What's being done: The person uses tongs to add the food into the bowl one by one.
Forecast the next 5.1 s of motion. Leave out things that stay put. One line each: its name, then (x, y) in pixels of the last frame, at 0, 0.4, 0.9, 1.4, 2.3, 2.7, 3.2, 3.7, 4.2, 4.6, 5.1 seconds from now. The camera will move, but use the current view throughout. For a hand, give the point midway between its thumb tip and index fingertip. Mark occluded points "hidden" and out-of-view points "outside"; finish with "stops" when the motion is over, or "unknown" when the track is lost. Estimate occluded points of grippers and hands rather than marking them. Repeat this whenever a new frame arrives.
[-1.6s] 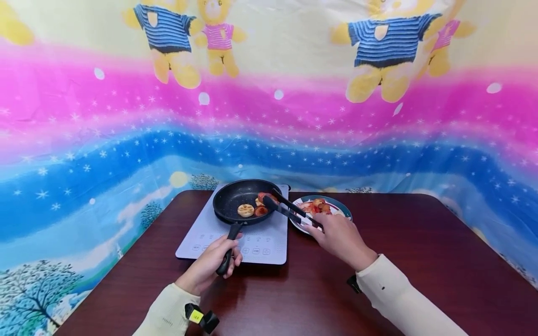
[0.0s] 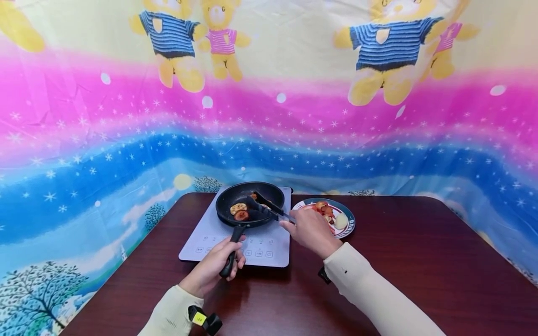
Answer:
black tongs: (272, 210) (274, 211) (282, 207) (320, 204) (353, 215) (357, 218) (351, 220) (353, 220) (352, 220) (345, 221) (350, 221)
scored brown sausage: (254, 197) (260, 203) (258, 212) stops
right hand: (286, 224) (290, 227) (297, 223) (339, 220) (373, 229) (379, 231) (370, 234) (376, 233) (376, 232) (366, 235) (373, 234)

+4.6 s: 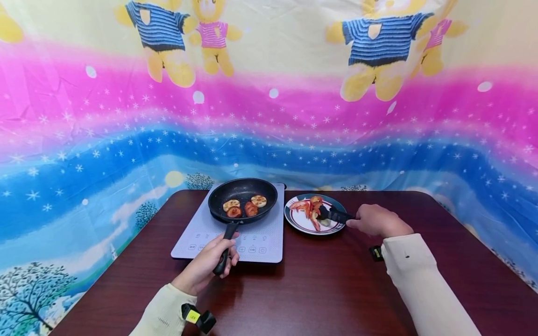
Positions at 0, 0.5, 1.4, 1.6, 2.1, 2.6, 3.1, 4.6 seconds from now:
black tongs: (338, 217) (342, 216) (335, 221) (334, 221) (340, 220) (339, 215) (331, 199) (280, 208)
pale garlic half: (325, 221) (328, 221) (323, 224) (323, 224) (326, 223) (324, 218) (315, 196) (259, 206)
right hand: (358, 231) (365, 229) (355, 233) (352, 233) (360, 231) (361, 225) (356, 215) (297, 226)

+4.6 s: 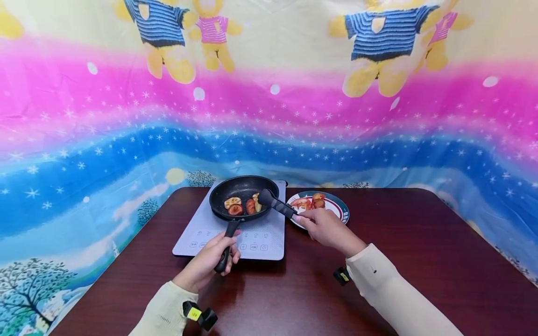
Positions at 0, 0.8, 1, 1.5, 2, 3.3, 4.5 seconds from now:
black tongs: (282, 206) (286, 203) (288, 203) (300, 197) (319, 195) (342, 207) (340, 208)
right hand: (299, 224) (306, 218) (310, 222) (321, 212) (340, 208) (363, 221) (362, 221)

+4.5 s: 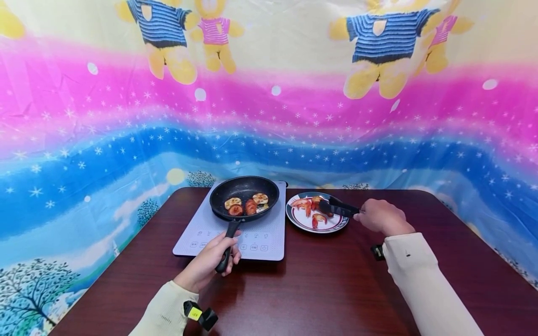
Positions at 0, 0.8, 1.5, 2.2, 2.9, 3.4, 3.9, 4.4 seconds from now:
black tongs: (340, 209) (335, 211) (337, 210) (333, 204) (324, 199) (310, 192) (291, 190) (283, 202)
brown sausage piece: (319, 204) (319, 205) (321, 205) (317, 200) (308, 195) (291, 186) (272, 188) (262, 196)
right hand: (362, 222) (355, 226) (355, 220) (352, 216) (346, 208) (331, 202) (313, 203) (305, 213)

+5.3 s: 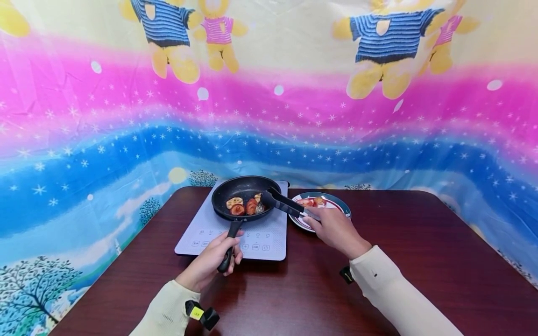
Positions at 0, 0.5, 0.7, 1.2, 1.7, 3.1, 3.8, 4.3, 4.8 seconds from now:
black tongs: (286, 204) (286, 204) (287, 204) (290, 203) (313, 195) (335, 220) (333, 221) (339, 220) (339, 215)
right hand: (307, 217) (309, 217) (309, 217) (313, 217) (334, 207) (360, 230) (356, 233) (362, 230) (360, 226)

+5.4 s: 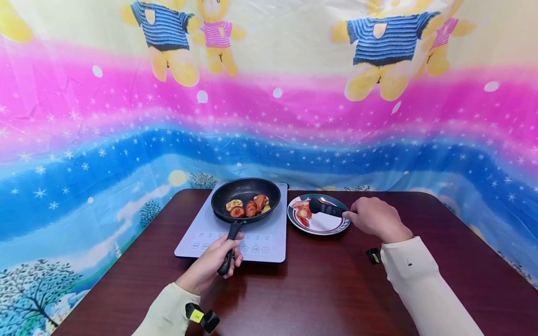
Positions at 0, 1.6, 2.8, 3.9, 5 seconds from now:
black tongs: (330, 208) (319, 217) (283, 201) (276, 210) (319, 193)
orange and white shrimp: (303, 217) (299, 213) (259, 187) (249, 210) (248, 210)
right hand: (350, 222) (338, 227) (306, 216) (300, 227) (341, 207)

